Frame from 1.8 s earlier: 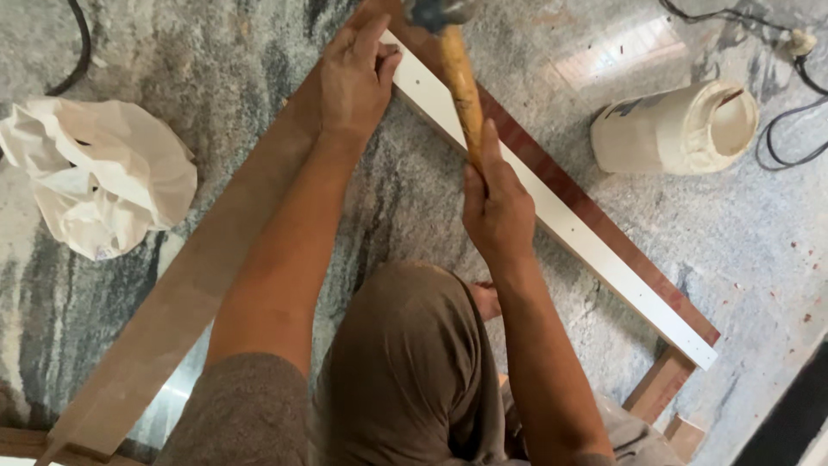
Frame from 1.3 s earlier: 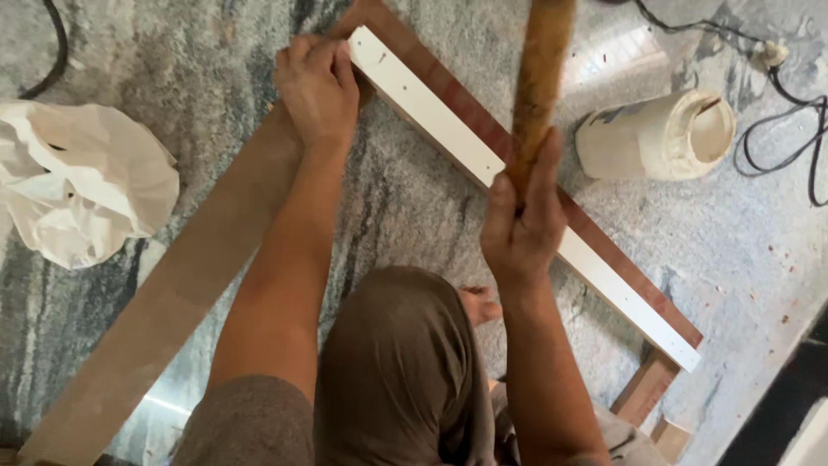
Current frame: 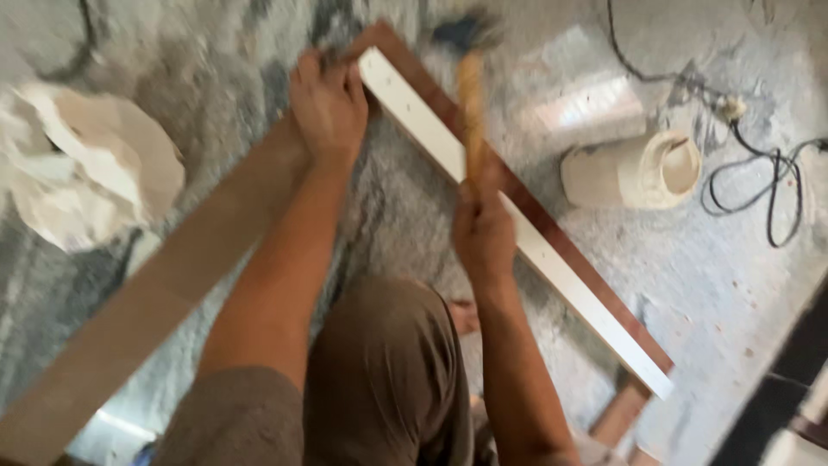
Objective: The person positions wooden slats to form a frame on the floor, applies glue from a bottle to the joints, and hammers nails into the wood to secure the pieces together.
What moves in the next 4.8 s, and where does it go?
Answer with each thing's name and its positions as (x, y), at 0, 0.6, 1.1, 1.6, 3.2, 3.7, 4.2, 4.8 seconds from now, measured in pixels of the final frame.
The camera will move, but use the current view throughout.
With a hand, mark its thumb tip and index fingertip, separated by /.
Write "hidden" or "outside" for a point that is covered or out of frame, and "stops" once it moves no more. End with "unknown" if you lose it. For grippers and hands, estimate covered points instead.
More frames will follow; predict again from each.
wooden-handled hammer: (472, 116) (564, 110) (593, 109) (548, 115) (496, 341) (502, 351) (496, 343) (496, 339)
left hand: (361, 45)/(347, 46) (353, 45)/(340, 41) (328, 38)/(315, 24) (328, 36)/(312, 24) (387, 104)/(398, 74) unknown
right hand: (469, 187)/(493, 151) (498, 192)/(538, 166) (500, 195)/(551, 170) (482, 184)/(532, 161) (503, 388)/(520, 361) (507, 387)/(523, 361) (499, 384)/(522, 354) (495, 377)/(524, 346)

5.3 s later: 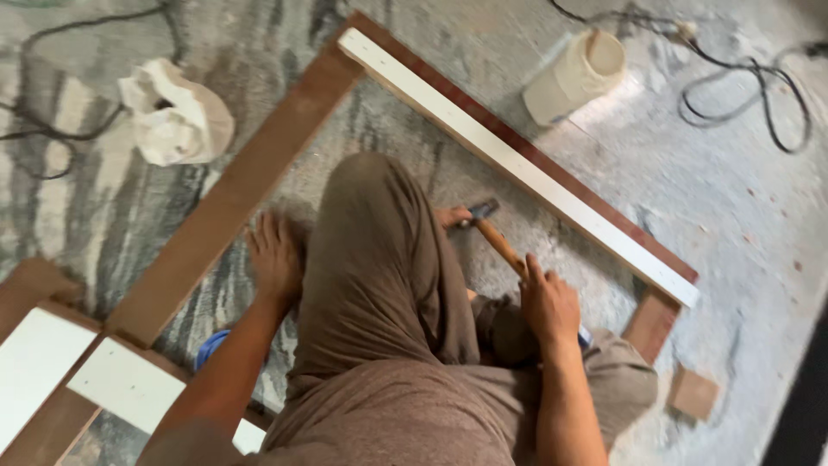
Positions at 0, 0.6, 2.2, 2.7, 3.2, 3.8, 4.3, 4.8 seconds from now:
round blue lid: (215, 351) (235, 355) hidden hidden (135, 215) stops
wide white laminated board: (34, 369) (34, 369) (34, 369) (34, 369) (34, 369) outside outside outside
left hand: (295, 241)/(278, 207) (286, 354)/(221, 321) unknown
right hand: (521, 283)/(530, 254) (526, 248)/(535, 242) (539, 260)/(566, 238) (539, 259)/(564, 238) (533, 257)/(555, 237) (523, 256)/(548, 238) stops

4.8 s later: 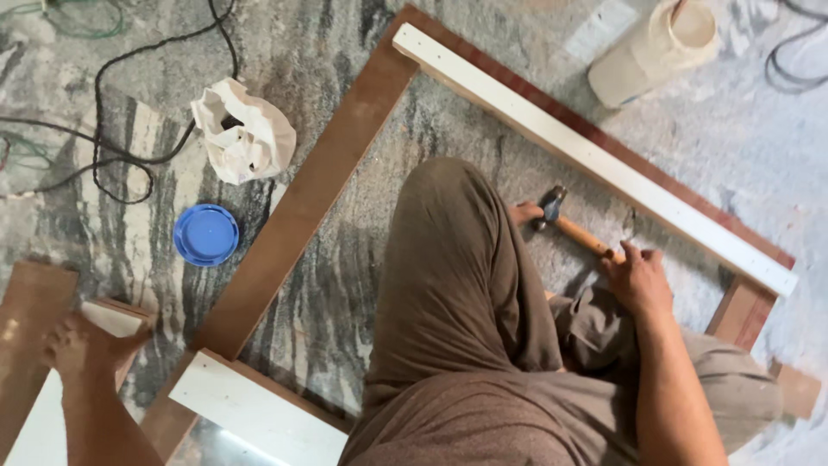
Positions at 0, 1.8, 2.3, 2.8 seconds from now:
wide white laminated board: (58, 408) (54, 446) outside (48, 323)
left hand: (171, 333)/(100, 298) (49, 394)/outside outside (227, 332)/(185, 334)

